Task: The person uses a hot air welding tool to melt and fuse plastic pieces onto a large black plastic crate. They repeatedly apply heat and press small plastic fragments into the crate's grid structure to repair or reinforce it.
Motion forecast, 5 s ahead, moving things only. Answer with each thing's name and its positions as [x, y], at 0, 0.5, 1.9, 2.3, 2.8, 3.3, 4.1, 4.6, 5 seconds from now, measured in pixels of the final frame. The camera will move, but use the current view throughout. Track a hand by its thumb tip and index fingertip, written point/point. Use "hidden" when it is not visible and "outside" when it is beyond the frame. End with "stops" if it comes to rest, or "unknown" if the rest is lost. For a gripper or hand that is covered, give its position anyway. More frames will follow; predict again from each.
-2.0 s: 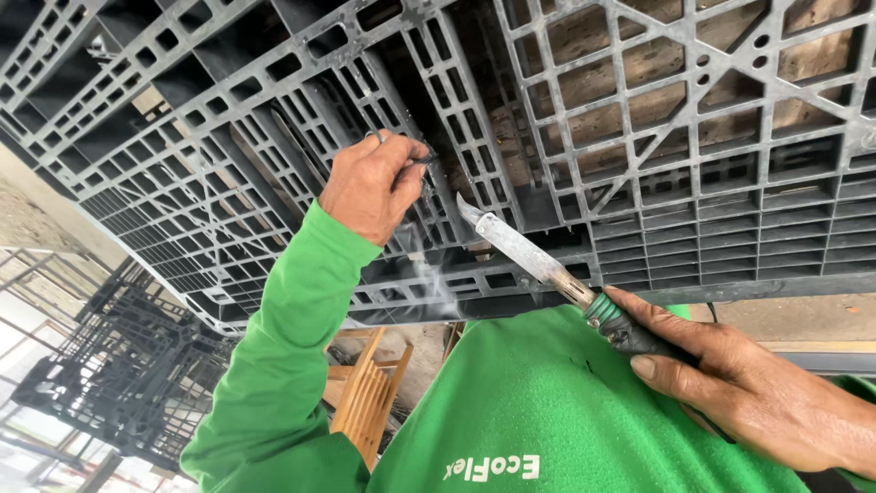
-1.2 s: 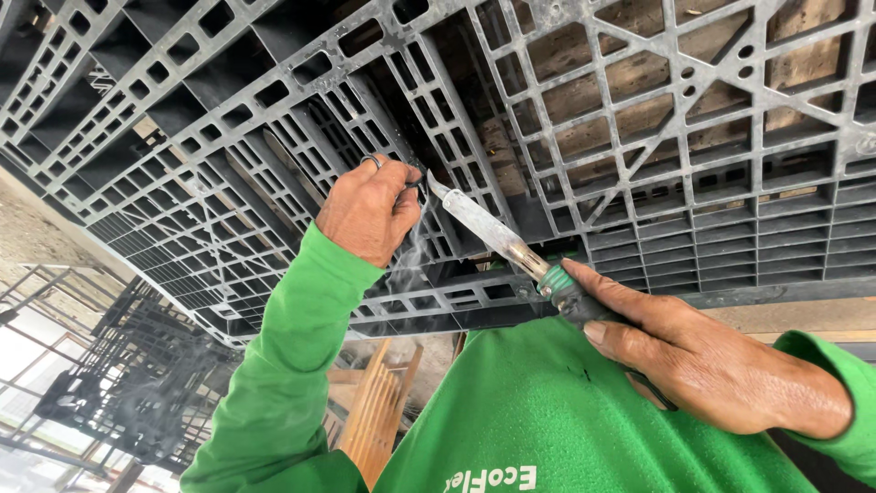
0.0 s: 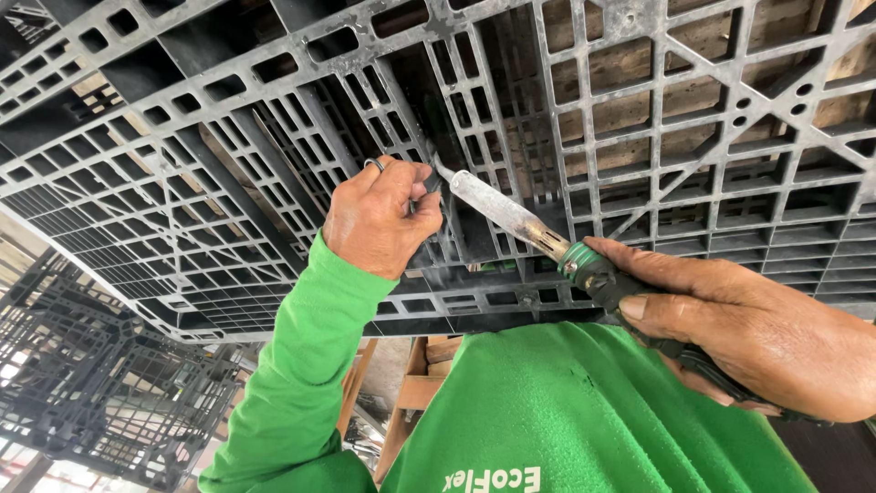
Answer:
plastic welding iron with green and black handle: [572, 257] [569, 251] [575, 264] [571, 259] [566, 250] [577, 240] stops
small black plastic fragment: [428, 185] [426, 185] [427, 165] [422, 159] [415, 155] [414, 150] [414, 161] stops
left hand: [434, 196]/[424, 174] [434, 198]/[419, 177] [421, 174]/[416, 165] [419, 173]/[410, 159] [413, 168]/[405, 157] [410, 167]/[405, 155] [414, 172]/[409, 158] stops
right hand: [621, 302]/[603, 255] [621, 292]/[600, 248] [632, 307]/[606, 261] [624, 302]/[608, 259] [632, 291]/[596, 249] [642, 289]/[609, 244] [637, 274]/[612, 239] stops

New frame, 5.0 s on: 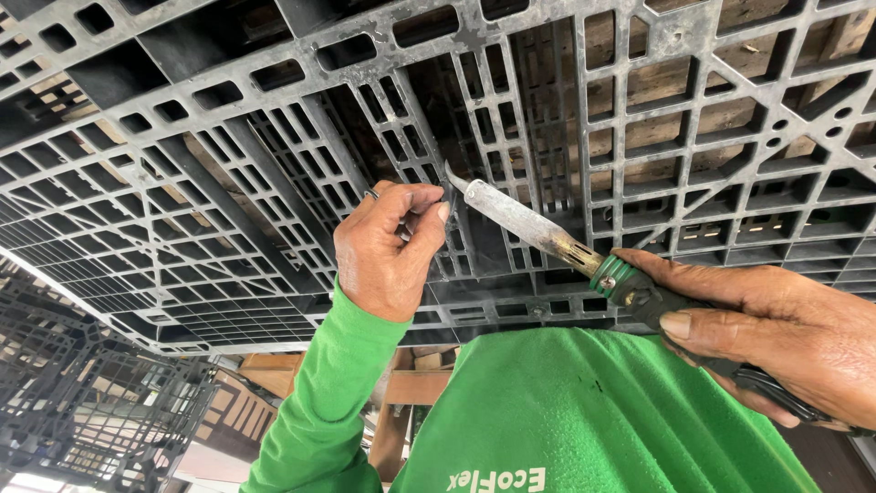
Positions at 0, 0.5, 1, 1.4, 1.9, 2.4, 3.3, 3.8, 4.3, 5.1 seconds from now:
plastic welding iron with green and black handle: [604, 270] [602, 269] [593, 267] [605, 279] [587, 300] [578, 287] [590, 272] [579, 274] [578, 270] [570, 295]
left hand: [442, 211]/[436, 197] [441, 208]/[435, 189] [438, 206]/[436, 188] [438, 204]/[434, 190] [434, 203]/[433, 191] [430, 200]/[427, 187] [435, 198]/[431, 188] [437, 198]/[434, 186] [431, 192]/[432, 181] [431, 191]/[430, 171]
right hand: [664, 318]/[634, 277] [664, 317]/[630, 273] [654, 307]/[618, 272] [676, 332]/[632, 282] [643, 350]/[614, 295] [630, 335]/[611, 287] [646, 327]/[617, 269] [623, 325]/[599, 270] [626, 314]/[603, 270] [615, 357]/[599, 299]

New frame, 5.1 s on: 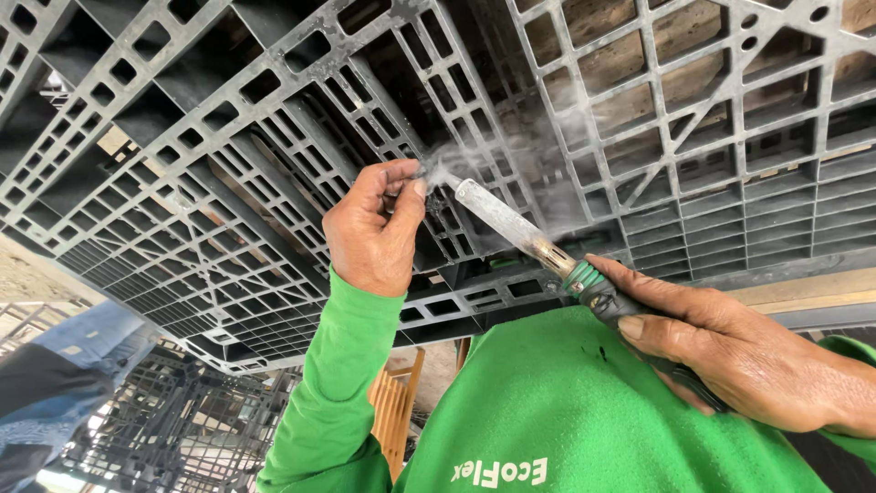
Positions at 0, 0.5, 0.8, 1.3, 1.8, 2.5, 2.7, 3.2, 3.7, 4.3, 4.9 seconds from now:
plastic welding iron with green and black handle: [575, 274] [575, 290] [577, 280] [567, 262] [573, 269] [562, 248] [564, 252] [565, 268] [590, 299] [632, 293] [636, 185]
small black plastic fragment: [424, 174] [421, 175] [425, 174] [421, 176] [417, 172] [420, 174] [414, 172] [414, 172] [406, 166] [383, 193] [380, 210]
left hand: [419, 185]/[417, 167] [419, 187]/[415, 166] [421, 189]/[415, 166] [417, 189]/[413, 170] [413, 184]/[409, 166] [411, 185]/[408, 174] [408, 185]/[404, 167] [407, 181]/[406, 166] [405, 181]/[403, 165] [395, 186]/[395, 188] [379, 197]/[376, 195]
right hand: [626, 330]/[608, 276] [632, 341]/[608, 292] [635, 326]/[610, 280] [629, 309]/[592, 262] [619, 328]/[597, 267] [603, 304]/[595, 251] [608, 306]/[600, 254] [618, 330]/[602, 272] [625, 380]/[620, 293] [648, 377]/[657, 297] [776, 221]/[655, 186]

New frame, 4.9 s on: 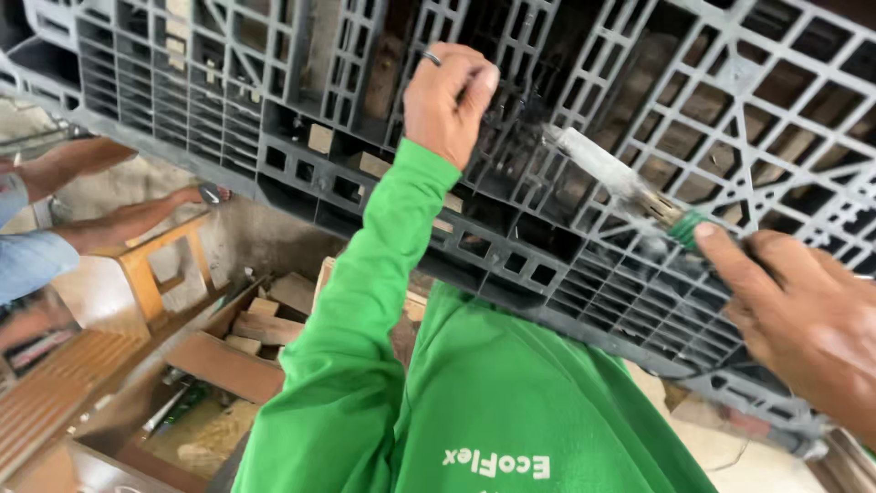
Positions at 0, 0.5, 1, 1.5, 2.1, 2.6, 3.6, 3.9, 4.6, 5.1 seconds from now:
plastic welding iron with green and black handle: [679, 222] [699, 183] [694, 159] [704, 132] [676, 234] [613, 213] [639, 219] [629, 221] [632, 225] [623, 224]
small black plastic fragment: [482, 75] [489, 70] [521, 60] [532, 66] [535, 50] [542, 44] [557, 31] [561, 27] stops
left hand: [496, 64]/[492, 60] [490, 77]/[498, 56] [516, 69]/[523, 46] [523, 75]/[533, 54] [534, 38]/[525, 29] [549, 51]/[526, 56] [550, 38]/[548, 23] [551, 36]/[550, 23] stops
right hand: [734, 300]/[705, 228] [812, 242]/[732, 182] [817, 214]/[723, 168] [786, 198]/[727, 147] [718, 313]/[723, 242] [651, 279]/[648, 229] [648, 302]/[667, 235] [638, 302]/[658, 244] [643, 307]/[662, 246] [628, 316]/[659, 245]

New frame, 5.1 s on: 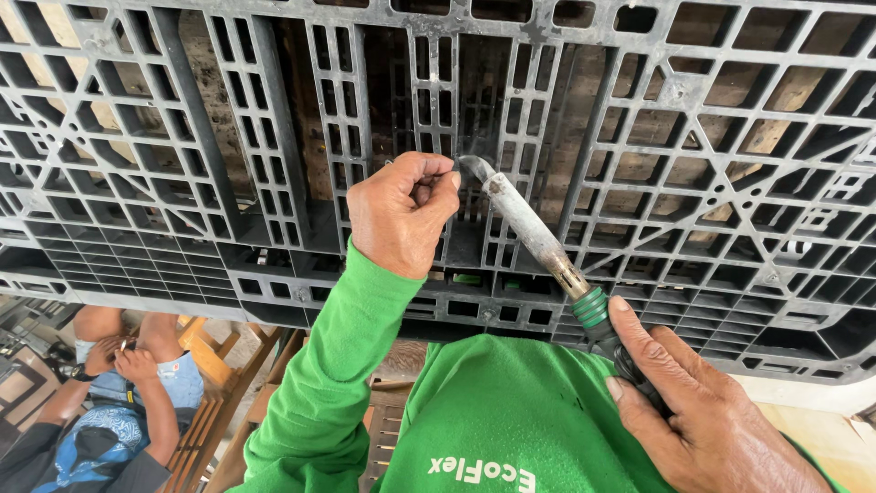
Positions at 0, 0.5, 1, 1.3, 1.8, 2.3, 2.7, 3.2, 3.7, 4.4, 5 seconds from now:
plastic welding iron with green and black handle: [584, 297] [578, 297] [597, 298] [593, 304] [591, 303] [581, 300] [577, 293] [586, 278] outside outside hidden
small black plastic fragment: [457, 167] [456, 163] [458, 158] [461, 161] [457, 161] [454, 156] [455, 155] [441, 146] hidden hidden hidden
left hand: [453, 178]/[449, 170] [452, 176]/[446, 167] [453, 173]/[448, 162] [454, 172]/[449, 162] [453, 170]/[448, 161] [451, 167]/[447, 159] [451, 168]/[445, 159] [440, 163]/[429, 145] [655, 310]/[655, 288] outside [869, 265]/[825, 235]
right hand: [617, 394]/[625, 308] [609, 401]/[616, 306] [625, 391]/[634, 306] [630, 397]/[638, 316] [626, 394]/[635, 312] [612, 398]/[624, 314] [612, 390]/[624, 308] [622, 374]/[629, 296] outside outside outside

